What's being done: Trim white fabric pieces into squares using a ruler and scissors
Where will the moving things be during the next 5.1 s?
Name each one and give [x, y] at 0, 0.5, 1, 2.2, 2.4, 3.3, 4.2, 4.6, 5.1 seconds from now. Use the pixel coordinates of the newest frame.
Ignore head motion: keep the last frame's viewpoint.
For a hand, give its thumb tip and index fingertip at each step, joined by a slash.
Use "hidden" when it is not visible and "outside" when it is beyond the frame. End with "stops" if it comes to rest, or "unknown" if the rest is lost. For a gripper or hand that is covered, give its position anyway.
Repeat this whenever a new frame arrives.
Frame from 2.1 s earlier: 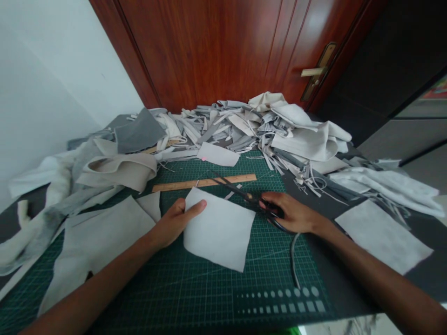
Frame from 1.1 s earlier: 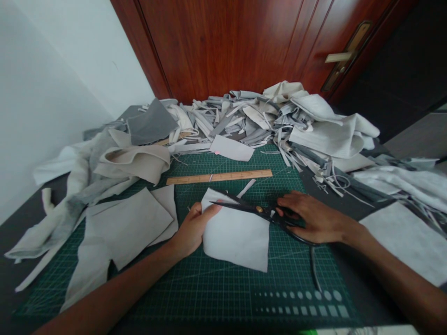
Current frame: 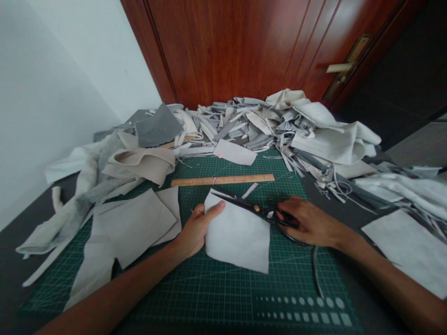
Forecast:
black tailor scissors: [259, 209] [259, 210] [266, 197] [296, 174] [303, 177] [275, 211] [278, 214] stops
left hand: [227, 204]/[227, 208] [228, 204]/[227, 211] [228, 202]/[234, 201] [229, 213]/[225, 217] [227, 212]/[227, 211] [225, 216]/[226, 215] [224, 212]/[225, 214] stops
right hand: [277, 226]/[285, 226] [276, 226]/[287, 227] [276, 220]/[294, 226] [303, 211]/[296, 210] [303, 212]/[296, 206] [298, 223]/[296, 216] [300, 224]/[300, 216] [299, 224]/[300, 218] [300, 224]/[305, 219]

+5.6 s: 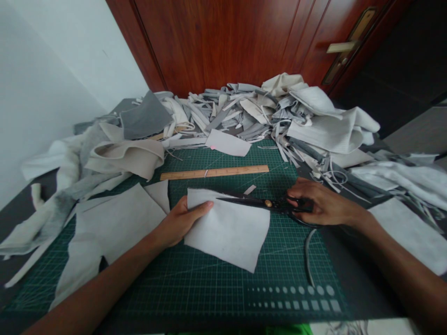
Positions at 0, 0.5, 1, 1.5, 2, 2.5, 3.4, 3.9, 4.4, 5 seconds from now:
black tailor scissors: [270, 204] [270, 205] [270, 204] [277, 183] [285, 173] [282, 185] [279, 190] [279, 190] [277, 190] [281, 184]
white fabric square: [228, 230] [228, 230] [228, 231] [229, 228] [222, 215] [216, 207] [213, 210] stops
left hand: [213, 204]/[214, 207] [213, 204]/[213, 209] [214, 204]/[214, 207] [213, 204]/[214, 205] [208, 197]/[205, 209] [200, 188]/[197, 188] [199, 186]/[193, 192] [199, 188]/[192, 195] [199, 188]/[191, 195] [195, 187]/[188, 192]
right hand: [291, 215]/[300, 212] [290, 213]/[302, 212] [290, 215]/[303, 217] [293, 202]/[299, 203] [287, 201]/[296, 196] [298, 203]/[289, 188] [294, 202]/[295, 193] [294, 202]/[297, 196] [293, 203]/[298, 199] [296, 198]/[304, 199]

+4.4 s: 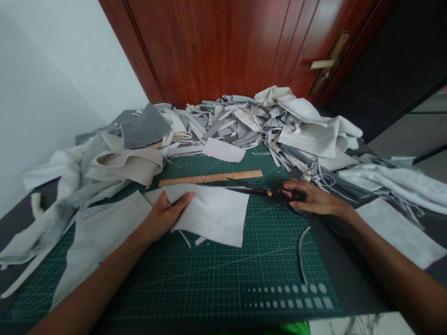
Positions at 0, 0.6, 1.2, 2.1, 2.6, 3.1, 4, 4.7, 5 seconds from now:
black tailor scissors: [271, 194] [274, 188] [271, 194] [269, 197] [268, 197] [268, 196] [298, 155] [299, 155] [305, 153]
white fabric square: [210, 215] [209, 214] [208, 215] [208, 215] [208, 215] [208, 217] [216, 214] [213, 227] [212, 226]
left hand: [196, 193]/[189, 201] [193, 193]/[186, 198] [193, 192]/[191, 194] [195, 193]/[189, 197] [193, 193]/[190, 198] [194, 193]/[190, 197] [206, 201]/[203, 208] [216, 213]/[216, 192] [219, 219]/[223, 196]
right hand: [285, 205]/[291, 201] [288, 200]/[296, 201] [283, 212]/[290, 202] [284, 208]/[289, 203] [283, 206]/[291, 203] [282, 204]/[293, 203] [293, 180]/[287, 197] [286, 188]/[277, 187] [291, 182]/[279, 183]

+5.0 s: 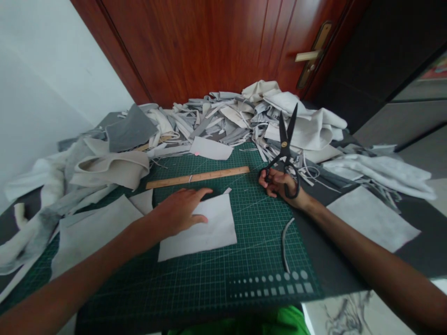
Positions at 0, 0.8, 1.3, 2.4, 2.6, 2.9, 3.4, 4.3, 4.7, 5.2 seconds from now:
black tailor scissors: [285, 149] [275, 151] [258, 173] [250, 189] [250, 189] [249, 190] [250, 190] [249, 191] [249, 192] [254, 180]
white fabric square: [200, 225] [221, 184] [219, 200] [217, 222] [218, 225] [218, 225] [218, 226] [217, 228] [217, 228] [217, 220]
left hand: [206, 218]/[210, 195] [217, 171]/[216, 171] [218, 171]/[220, 176] [224, 191]/[230, 187] [223, 187]/[228, 189] [224, 188]/[230, 191] [225, 188]/[229, 194] [224, 188]/[226, 193] [223, 187]/[227, 191] [229, 185]/[235, 186]
right hand: [273, 178]/[263, 179] [269, 172]/[260, 180] [260, 188]/[261, 185] [270, 197]/[268, 190] [268, 199]/[268, 194] [269, 201]/[271, 198] [269, 202]/[273, 200] [267, 202]/[273, 204] [265, 202]/[276, 205] [267, 194]/[272, 194]

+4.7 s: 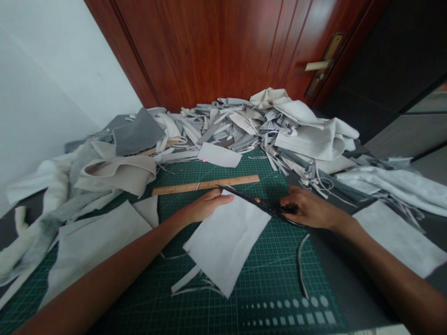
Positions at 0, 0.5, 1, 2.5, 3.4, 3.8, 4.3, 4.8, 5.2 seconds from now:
black tailor scissors: [260, 202] [265, 190] [267, 193] [267, 193] [267, 194] [267, 194] [267, 191] [266, 196] [263, 200]
white fabric square: [228, 241] [228, 233] [228, 227] [226, 224] [225, 226] [225, 226] [226, 226] [227, 230] [227, 240]
left hand: [234, 197]/[236, 200] [241, 196]/[246, 195] [237, 194]/[240, 190] [233, 190]/[232, 185] [235, 190]/[233, 189] [234, 190]/[234, 191] [236, 190]/[235, 189] [236, 196]/[239, 192] [238, 204]/[244, 200]
right hand: [277, 214]/[290, 218] [279, 205]/[285, 205] [286, 205]/[283, 198] [284, 204]/[290, 202] [282, 205]/[292, 203] [283, 205]/[292, 204] [282, 203]/[297, 206] [283, 207]/[289, 204] [282, 210]/[288, 206]

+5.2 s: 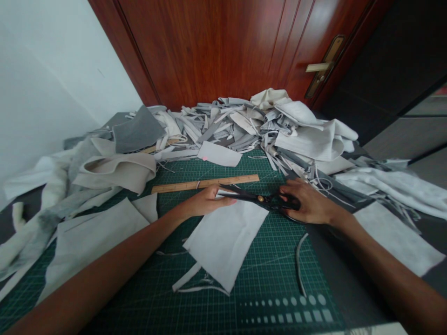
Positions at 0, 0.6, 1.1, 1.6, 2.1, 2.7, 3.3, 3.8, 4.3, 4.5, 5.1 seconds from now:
black tailor scissors: [263, 199] [261, 201] [265, 190] [265, 189] [256, 201] [254, 202] [275, 173] [268, 182] [272, 183] [268, 189] [272, 191]
white fabric square: [226, 238] [227, 240] [228, 236] [226, 235] [225, 242] [225, 243] [225, 233] [220, 236] [221, 210] [219, 214] [218, 220]
left hand: [238, 203]/[244, 199] [238, 203]/[243, 201] [239, 198]/[247, 198] [239, 198]/[246, 198] [236, 204]/[239, 205] [237, 205]/[240, 206] [238, 194]/[243, 197] [244, 211]/[239, 201] [229, 178]/[227, 181] [230, 181]/[226, 179] [229, 185]/[229, 184]
right hand: [281, 209]/[287, 206] [279, 212]/[286, 209] [278, 203]/[294, 208] [279, 205]/[285, 205] [275, 212]/[281, 209] [271, 212]/[281, 211] [278, 195]/[288, 202] [276, 200]/[288, 200] [279, 199]/[290, 195] [280, 202]/[290, 195] [287, 199]/[295, 194]

